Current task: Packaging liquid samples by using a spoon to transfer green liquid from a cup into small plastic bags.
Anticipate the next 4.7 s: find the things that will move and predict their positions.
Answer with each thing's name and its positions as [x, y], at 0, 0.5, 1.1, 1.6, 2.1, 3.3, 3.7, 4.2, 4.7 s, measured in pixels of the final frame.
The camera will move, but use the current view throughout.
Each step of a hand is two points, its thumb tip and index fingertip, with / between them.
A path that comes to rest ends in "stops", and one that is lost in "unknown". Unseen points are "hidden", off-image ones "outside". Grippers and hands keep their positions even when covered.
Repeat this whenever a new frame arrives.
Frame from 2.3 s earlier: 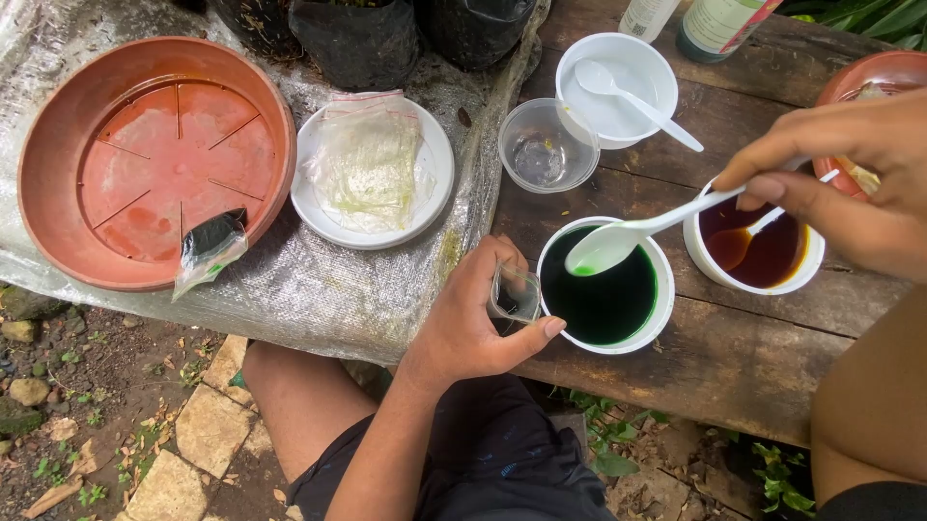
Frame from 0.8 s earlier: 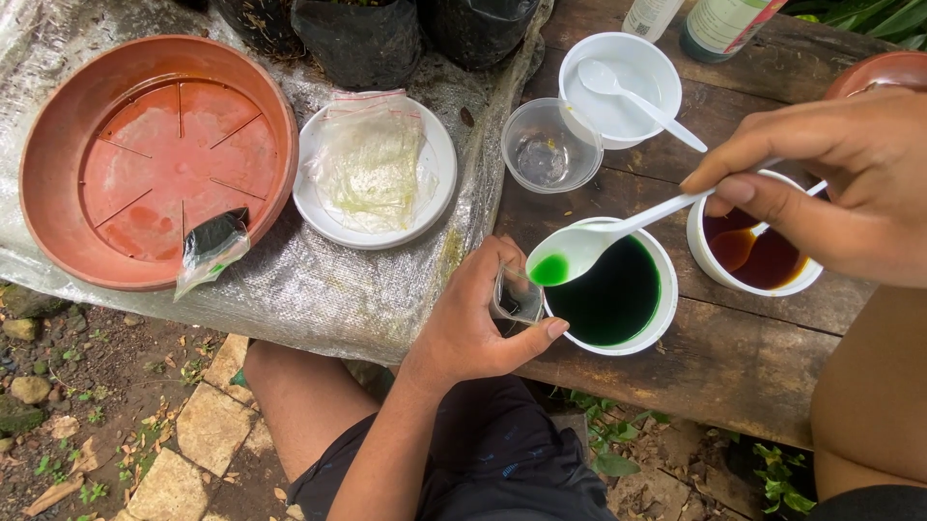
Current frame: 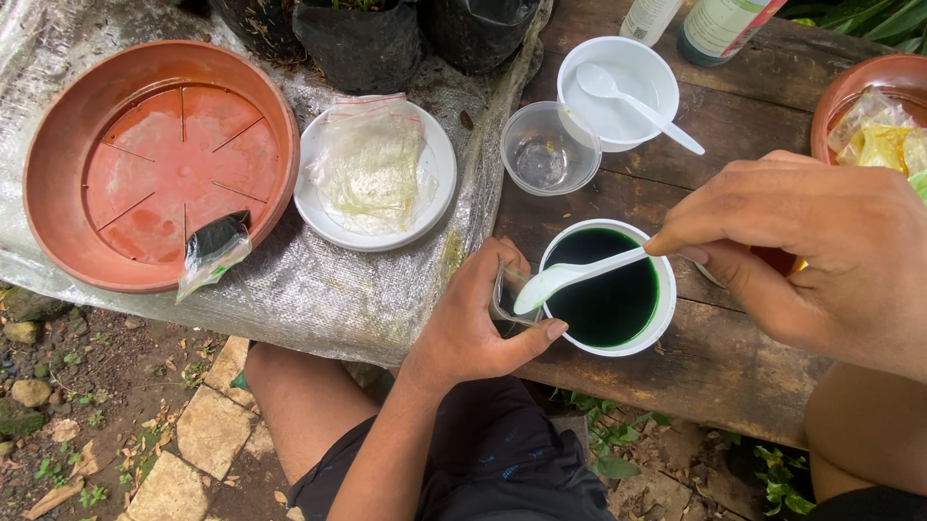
white plastic spoon: [582, 272] [661, 220] [646, 224] [661, 207] [598, 253] [662, 219] [638, 228] [646, 225] [639, 218]
right hand: [684, 241]/[653, 247] [737, 180]/[714, 178] [699, 189]/[678, 191] [738, 158]/[719, 159] [693, 224]/[662, 216] [732, 179]/[709, 176] [681, 191]/[667, 204] [703, 186]/[685, 194] [726, 165]/[702, 167]

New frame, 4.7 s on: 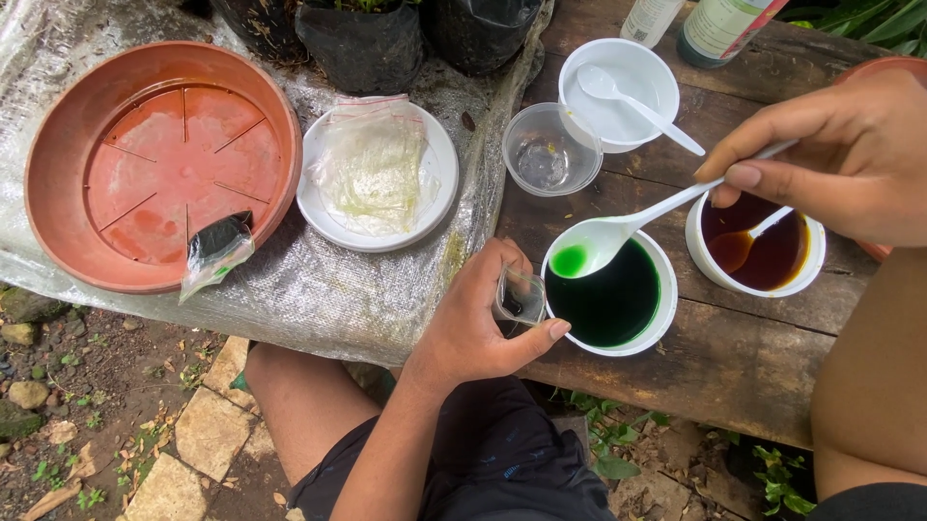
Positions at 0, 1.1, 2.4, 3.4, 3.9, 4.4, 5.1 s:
white plastic spoon: [640, 219] [582, 273] [663, 217] [597, 257] [575, 294] [611, 255] [640, 226]
right hand: [727, 166]/[703, 168] [682, 239]/[656, 253] [730, 173]/[706, 175] [696, 231]/[668, 233] [668, 319]/[639, 326] [674, 268]/[670, 253] [675, 209]/[686, 228]

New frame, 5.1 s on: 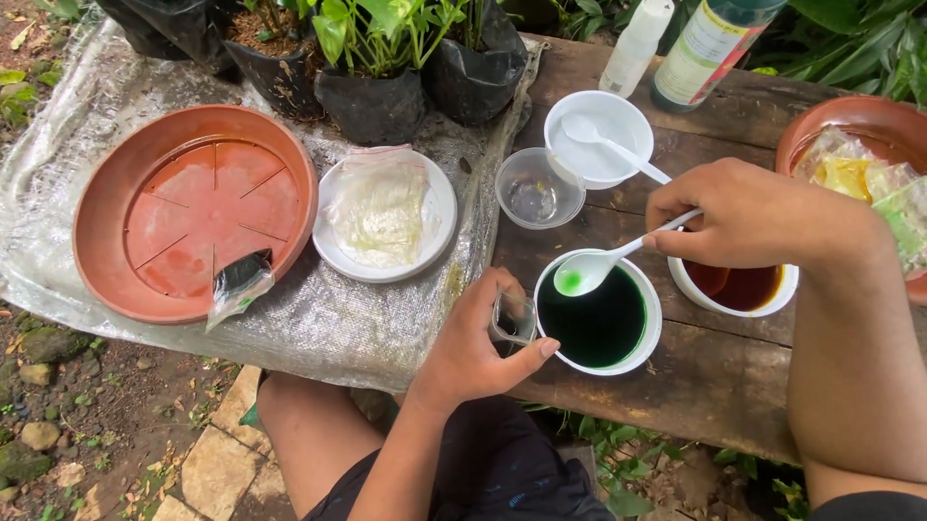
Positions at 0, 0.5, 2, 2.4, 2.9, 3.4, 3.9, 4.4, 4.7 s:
white plastic spoon: [618, 253] [618, 260] [623, 254] [604, 258] [569, 278] [559, 294] [637, 259] [621, 262] [622, 262]
right hand: [648, 237]/[661, 254] [645, 242]/[659, 259] [651, 237]/[670, 253] [633, 252]/[638, 250] [615, 277]/[610, 269] [606, 292]/[607, 279] [669, 239]/[680, 251] [646, 241]/[662, 261] [646, 242]/[666, 262]

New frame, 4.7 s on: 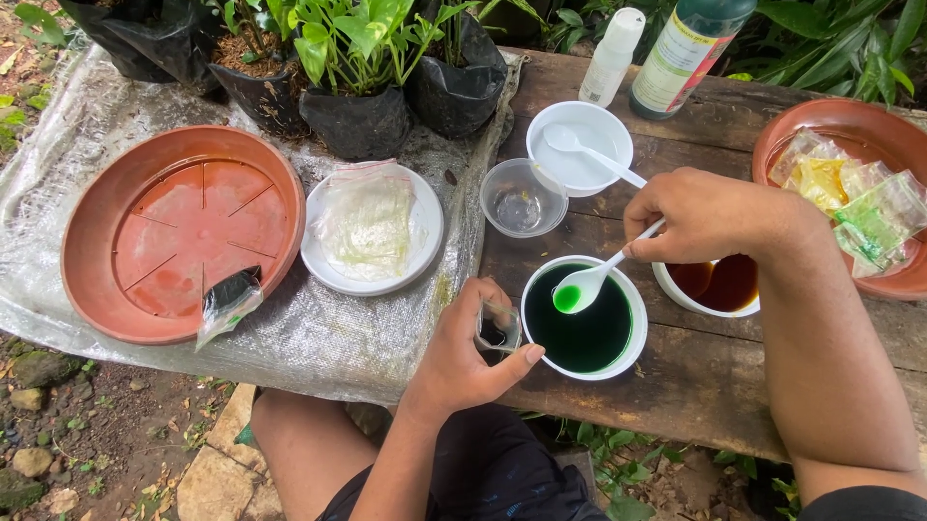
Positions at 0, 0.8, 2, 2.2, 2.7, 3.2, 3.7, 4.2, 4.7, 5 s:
white plastic spoon: [607, 266] [578, 276] [556, 299] [557, 299] [616, 263] [608, 267] [612, 264] [586, 267] [558, 288] [552, 302]
right hand: [628, 246]/[649, 265] [610, 267]/[615, 268] [601, 295]/[600, 278] [602, 295]/[597, 277] [656, 247]/[662, 248] [633, 245]/[650, 262] [637, 243]/[658, 262] [623, 257]/[628, 259] [608, 287]/[610, 283] [603, 300]/[601, 286]

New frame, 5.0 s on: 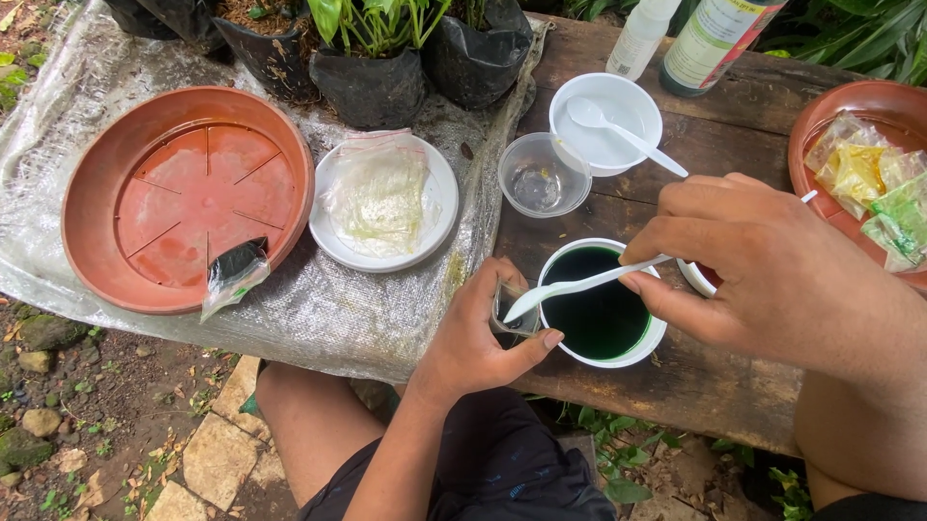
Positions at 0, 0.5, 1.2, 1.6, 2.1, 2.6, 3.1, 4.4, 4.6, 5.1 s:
white plastic spoon: [574, 287] [643, 250] [625, 254] [630, 252] [630, 243] [586, 268] [579, 278] [579, 285] [579, 287] [564, 291]
right hand: [630, 287]/[628, 272] [691, 231]/[699, 244] [654, 231]/[678, 251] [657, 229]/[684, 250] [675, 225]/[682, 238] [636, 261]/[644, 258] [632, 275]/[640, 270] [636, 284]/[637, 272] [637, 286]/[632, 272] [619, 295]/[619, 279]

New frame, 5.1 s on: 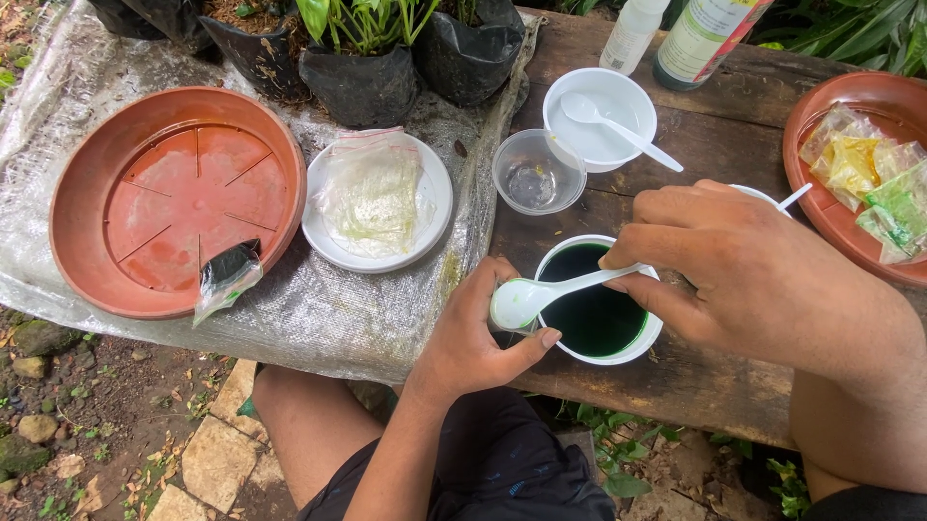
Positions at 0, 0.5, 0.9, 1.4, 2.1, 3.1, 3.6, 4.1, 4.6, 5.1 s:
white plastic spoon: [562, 288] [563, 290] [567, 287] [632, 249] [630, 247] [583, 270] [573, 287] [623, 238] stops
right hand: [617, 291]/[617, 276] [619, 294]/[617, 281] [626, 291]/[623, 280] [687, 239]/[688, 241] [655, 225]/[675, 246] [632, 261]/[639, 267] [644, 292]/[639, 279] [672, 238]/[675, 227] [654, 224]/[671, 242] [655, 223]/[679, 242]

